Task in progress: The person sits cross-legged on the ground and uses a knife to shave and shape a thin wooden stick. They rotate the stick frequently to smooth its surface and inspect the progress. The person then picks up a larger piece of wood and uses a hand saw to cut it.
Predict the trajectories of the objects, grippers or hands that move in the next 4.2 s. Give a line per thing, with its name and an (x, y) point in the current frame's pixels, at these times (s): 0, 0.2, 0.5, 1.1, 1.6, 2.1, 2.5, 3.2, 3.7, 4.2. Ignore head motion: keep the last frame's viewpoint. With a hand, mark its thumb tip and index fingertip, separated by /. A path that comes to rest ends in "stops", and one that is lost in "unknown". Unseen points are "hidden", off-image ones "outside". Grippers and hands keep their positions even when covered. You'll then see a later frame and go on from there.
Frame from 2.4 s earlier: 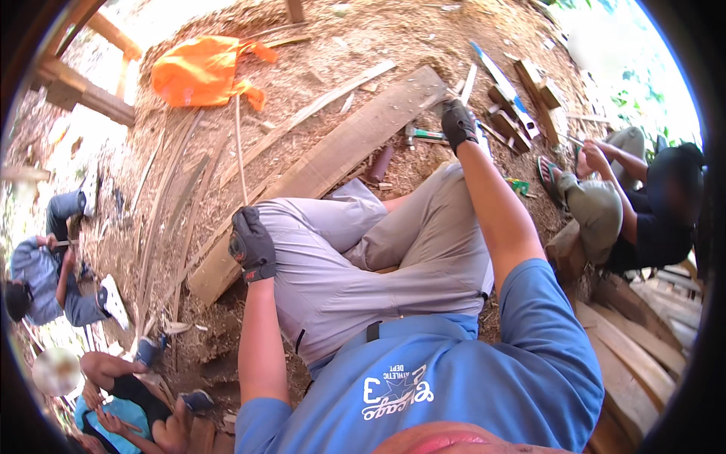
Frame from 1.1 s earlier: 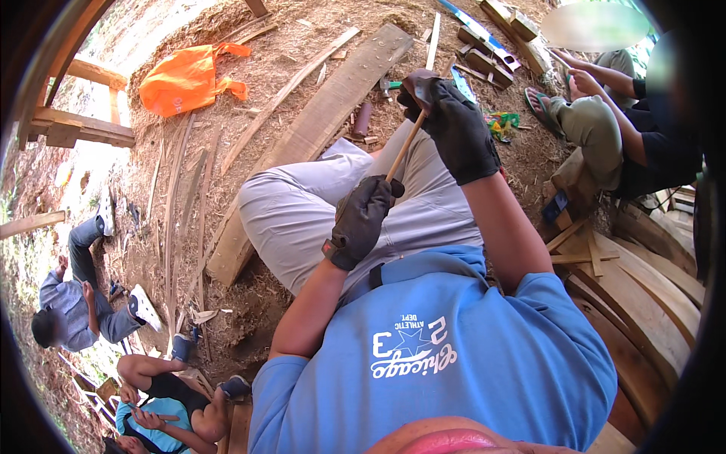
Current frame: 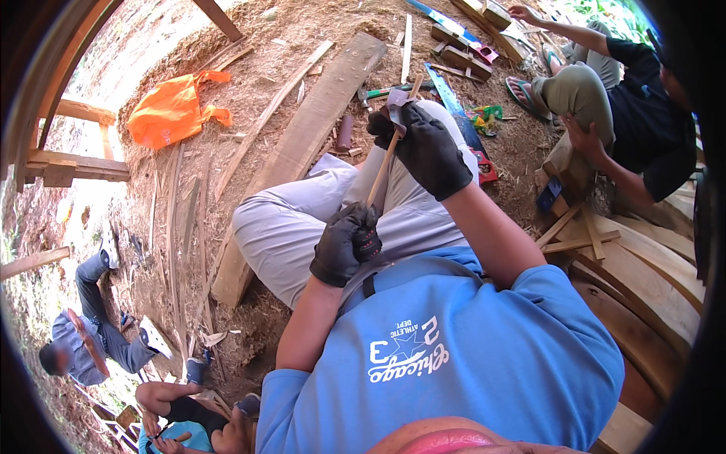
thin wooden stick: (392, 145) (387, 138) (371, 130) (364, 126) (370, 136) (371, 139) (365, 131) (369, 134) (376, 138) (363, 124)
small folded piece of sandpaper: (397, 107) (379, 133) (354, 163) (348, 141) (363, 109) (362, 113) (345, 168) (356, 127) (356, 170) (342, 155)
left hand: (363, 212)/(366, 223) (362, 210)/(366, 217) (356, 196)/(363, 198) (345, 194)/(355, 209) (348, 198)/(357, 219) (351, 200)/(359, 218) (349, 190)/(358, 202) (355, 198)/(364, 213) (360, 200)/(369, 211) (347, 179)/(360, 185)
right hand: (388, 133)/(386, 115) (387, 141)/(370, 138) (367, 169)/(352, 171) (360, 143)/(344, 140) (377, 112)/(359, 107) (373, 116)/(355, 114) (355, 168)/(345, 167) (372, 130)/(358, 119) (373, 161)/(362, 158) (355, 159)/(343, 159)

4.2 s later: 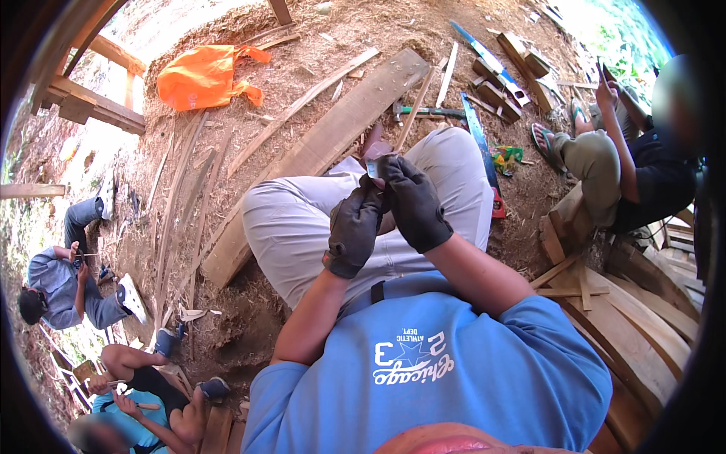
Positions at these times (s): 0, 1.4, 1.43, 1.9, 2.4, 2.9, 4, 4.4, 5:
thin wooden stick: (403, 136) (403, 160) (399, 161) (393, 158) (395, 152) (390, 138) (390, 138) (390, 144) (399, 156)
small folded piece of sandpaper: (375, 161) (431, 100) (423, 107) (393, 130) (423, 88) (361, 168) (364, 160) (408, 85) (428, 86)
left hand: (376, 185)/(385, 193) (358, 218)/(360, 233) (358, 217)/(359, 233) (369, 207)/(367, 209) (353, 214)/(352, 217) (359, 192)/(366, 209) (361, 203)/(358, 204) (356, 210)/(357, 211) (363, 217)/(366, 223)
right hand: (387, 168)/(375, 165) (432, 114)/(417, 104) (424, 121)/(413, 110) (411, 128)/(397, 120) (438, 99)/(425, 84) (371, 174)/(366, 176) (379, 168)/(364, 159) (411, 100)/(407, 93) (441, 88)/(431, 73)

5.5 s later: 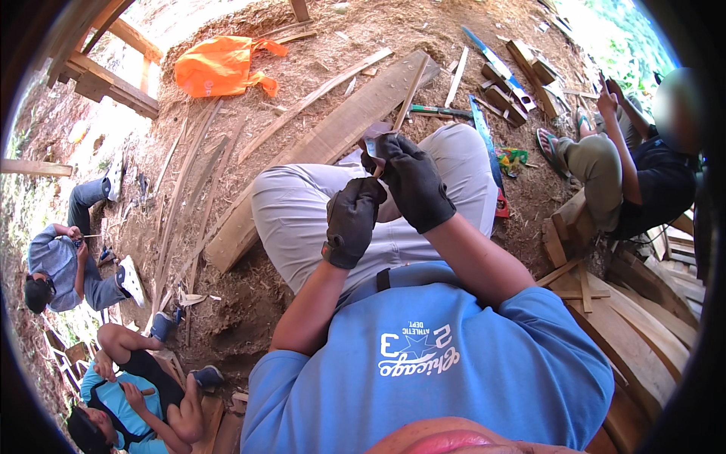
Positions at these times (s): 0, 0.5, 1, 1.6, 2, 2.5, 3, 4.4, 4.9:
thin wooden stick: (398, 123) (405, 139) (416, 132) (421, 137) (413, 153) (405, 153) (399, 153) (415, 171) (393, 143)
small folded piece of sandpaper: (374, 141) (396, 122) (389, 144) (412, 126) (411, 132) (418, 133) (409, 141) (455, 114) (393, 139)
left hand: (373, 184)/(379, 196) (375, 188)/(380, 213) (380, 194)/(387, 202) (380, 203)/(384, 202) (377, 204)/(373, 203) (368, 205)/(370, 203) (368, 202)/(370, 201) (393, 214)/(392, 224) (378, 199)/(382, 209)
right hand: (390, 147)/(379, 144) (408, 126)/(394, 118) (409, 144)/(397, 132) (429, 133)/(418, 119) (425, 144)/(414, 127) (413, 145)/(402, 143) (410, 146)/(401, 142) (439, 124)/(430, 121) (386, 167)/(380, 153)

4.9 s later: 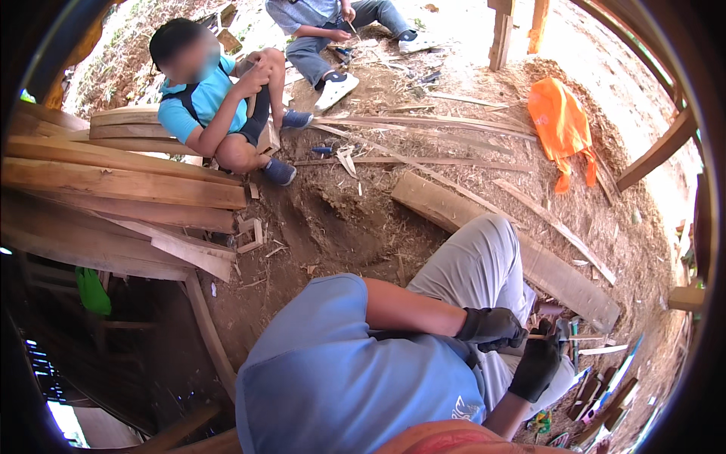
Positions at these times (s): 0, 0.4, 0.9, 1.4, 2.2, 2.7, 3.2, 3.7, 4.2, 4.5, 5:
thin wooden stick: (561, 338) (565, 325) (560, 310) (554, 314) (554, 310) (557, 302) (563, 303) (556, 314) (567, 300) (567, 301) (562, 316)
small folded piece of sandpaper: (560, 333) (568, 320) (567, 302) (560, 306) (565, 302) (548, 300) (547, 302) (584, 300) (549, 297) (546, 299) (582, 304)
left hand: (517, 339)/(510, 346) (523, 328)/(515, 338) (527, 315)/(517, 330) (521, 317)/(510, 334) (524, 318)/(514, 331) (529, 311)/(518, 321) (529, 314)/(530, 316) (514, 322)/(506, 330) (527, 308)/(522, 313) (531, 311)/(524, 317) (519, 324)/(511, 327)
right hand: (539, 335)/(547, 324) (548, 322)/(559, 312) (566, 305)/(564, 294) (556, 306)/(558, 296) (564, 301)/(560, 291) (543, 302)/(539, 292) (534, 308)/(540, 295) (573, 300)/(580, 288) (548, 297)/(539, 289) (538, 301)/(540, 292) (572, 302)/(573, 292)

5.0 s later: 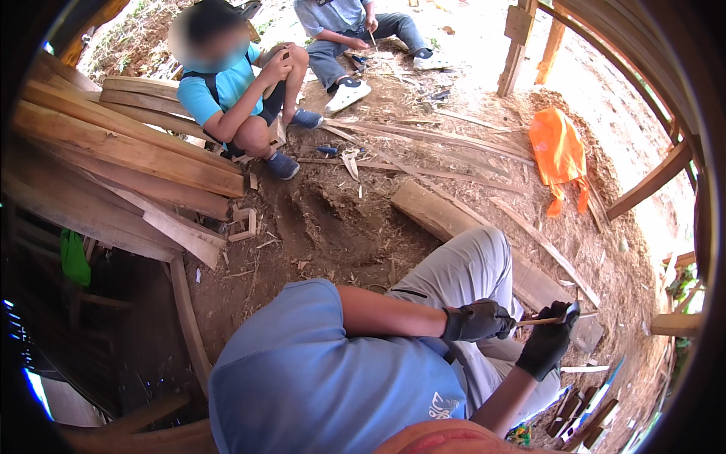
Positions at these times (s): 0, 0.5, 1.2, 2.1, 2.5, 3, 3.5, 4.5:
thin wooden stick: (551, 321) (554, 309) (552, 309) (553, 307) (559, 308) (555, 334) (552, 343) (558, 335)
small folded piece of sandpaper: (571, 312) (535, 308) (557, 297) (529, 298) (538, 307) (583, 329) (584, 343) (557, 330)
left hand: (509, 328)/(501, 332) (523, 318)/(513, 320) (505, 317)/(499, 313) (510, 310)/(506, 317) (513, 314)/(511, 326) (505, 328)/(498, 337) (504, 335)/(493, 343) (516, 332)/(504, 346)
right hand: (561, 310)/(562, 301) (528, 312)/(526, 301) (565, 307)/(563, 296) (514, 303)/(523, 298) (542, 318)/(530, 313) (583, 341)/(580, 332) (588, 353)/(584, 341) (556, 343)/(555, 328)

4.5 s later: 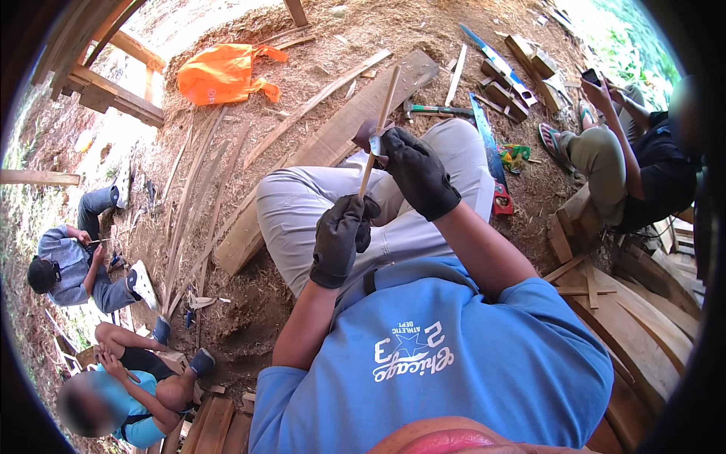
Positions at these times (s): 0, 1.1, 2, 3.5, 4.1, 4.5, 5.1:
thin wooden stick: (378, 136) (373, 136) (394, 146) (387, 149) (367, 145) (383, 137) (355, 124)
small folded piece of sandpaper: (371, 138) (354, 168) (387, 125) (399, 93) (358, 143) (383, 104) (340, 152)
left hand: (357, 197)/(373, 211) (359, 195)/(374, 194) (371, 200)/(378, 222) (368, 205)/(376, 225) (350, 194)/(359, 191) (358, 184)/(365, 208) (338, 174)/(355, 174)
right hand: (387, 143)/(369, 139) (371, 164)/(357, 174) (400, 133)/(388, 130) (401, 101)/(391, 94) (372, 141)/(361, 138) (401, 99)/(380, 107) (355, 150)/(348, 160)

